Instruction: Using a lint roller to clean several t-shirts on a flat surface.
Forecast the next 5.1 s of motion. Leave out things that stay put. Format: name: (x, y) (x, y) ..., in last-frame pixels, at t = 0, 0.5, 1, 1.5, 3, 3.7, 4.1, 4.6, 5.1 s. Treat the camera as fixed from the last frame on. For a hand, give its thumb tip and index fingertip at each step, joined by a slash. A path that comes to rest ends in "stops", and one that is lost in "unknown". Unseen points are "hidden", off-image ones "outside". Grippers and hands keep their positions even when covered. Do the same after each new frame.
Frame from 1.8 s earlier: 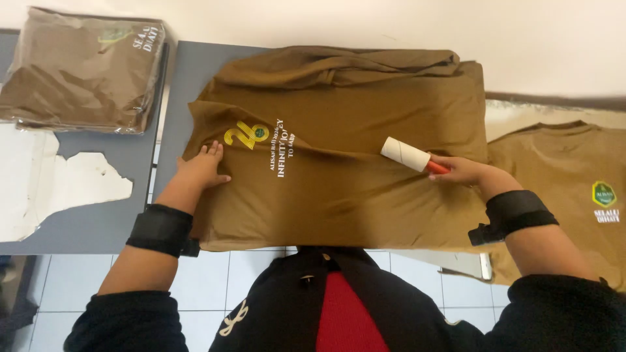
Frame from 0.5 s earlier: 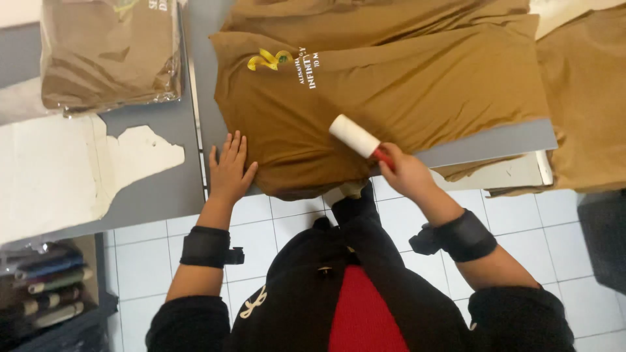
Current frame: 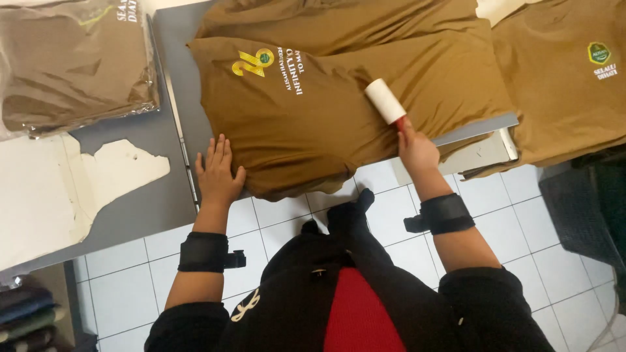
lint roller with red handle: (391, 110) (478, 94) (421, 131) (522, 111) (348, 140) (293, 136) (284, 115) (275, 127) (232, 59)
brown long-sleeve t-shirt with yellow 26 print: (347, 83) (339, 89) (356, 84) (367, 80) (338, 74) (342, 72) (339, 79) (332, 68) (327, 62)
left hand: (240, 169)/(224, 141) (239, 171)/(223, 145) (236, 172)/(223, 146) (239, 172)/(226, 145) (235, 156)/(215, 131) (245, 165)/(212, 128) (245, 164)/(205, 128) (227, 155)/(197, 126) (239, 165)/(195, 133)
right hand: (399, 136)/(403, 120) (470, 115)/(482, 106) (427, 155)/(434, 138) (514, 134)/(527, 124) (362, 166)/(366, 156) (318, 152)/(316, 140) (308, 123)/(306, 114) (306, 117)/(288, 115) (259, 62)/(256, 56)

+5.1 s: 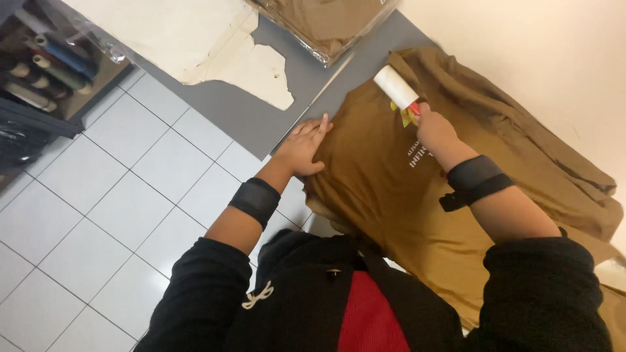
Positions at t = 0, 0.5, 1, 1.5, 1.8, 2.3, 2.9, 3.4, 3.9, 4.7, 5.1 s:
lint roller with red handle: (402, 95) (359, 173) (409, 232) (534, 348) outside (592, 295) (612, 299) stops
brown long-sleeve t-shirt with yellow 26 print: (465, 186) (469, 197) (470, 216) (478, 220) (500, 223) (499, 231) (506, 234) (488, 233) stops
left hand: (320, 164)/(324, 114) (318, 149)/(325, 113) (325, 149)/(342, 126) (326, 148)/(342, 123) (322, 151)/(335, 120) (311, 150)/(314, 127) (312, 153)/(317, 131) (317, 158)/(320, 136) (310, 213)/(323, 202) (255, 108)/(249, 92) (279, 180)/(283, 175)
right hand: (416, 119)/(419, 113) (383, 194)/(384, 185) (416, 265)/(420, 256) outside outside (617, 303)/(624, 303) outside (525, 322)/(530, 313) (518, 318)/(538, 315) (484, 307)/(507, 305) (464, 347)/outside

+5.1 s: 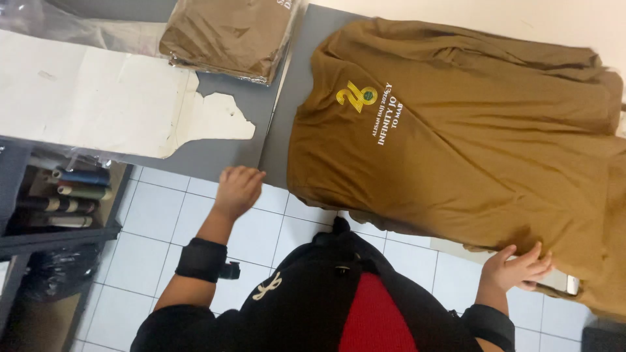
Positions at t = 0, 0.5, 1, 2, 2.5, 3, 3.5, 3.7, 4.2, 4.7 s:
brown long-sleeve t-shirt with yellow 26 print: (455, 137) (436, 161) (440, 144) (445, 153) (436, 145) (443, 125) (444, 132) (441, 135) (440, 120) (458, 139)
left hand: (262, 183)/(263, 177) (285, 204)/(285, 198) (289, 199)/(285, 197) (353, 71)/(352, 61) (356, 53)/(349, 54) (350, 45)/(350, 37) (349, 45)/(350, 35) (349, 41)/(349, 31) (335, 90)/(332, 61) (316, 128)/(319, 74)
right hand: (513, 246)/(536, 242) (524, 274)/(536, 281) (522, 253)/(573, 254) (561, 164)/(563, 157) (494, 66)/(522, 64) (494, 79)/(495, 75) (485, 97)/(497, 75) (485, 100)/(496, 71) (524, 159)/(537, 119) (527, 215)/(543, 161)

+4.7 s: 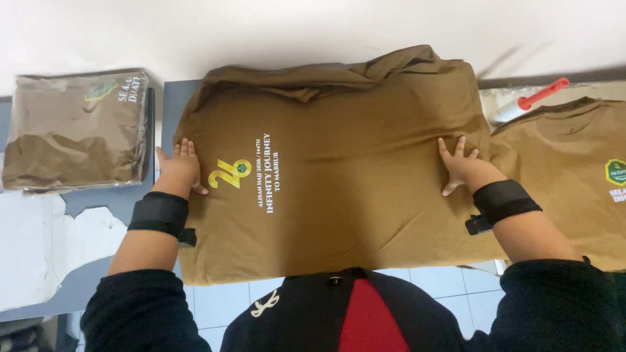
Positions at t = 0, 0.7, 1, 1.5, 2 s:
brown long-sleeve t-shirt with yellow 26 print: (333, 171) (335, 174) (318, 189) stops
left hand: (208, 197)/(190, 141) (226, 177)/(208, 146) (228, 244)/(212, 219) (131, 312)/(104, 301) (85, 312)/(81, 299)
right hand: (447, 199)/(443, 140) (474, 206)/(474, 178) (462, 188)/(468, 167) (511, 183)/(541, 172) (484, 245)/(502, 236)

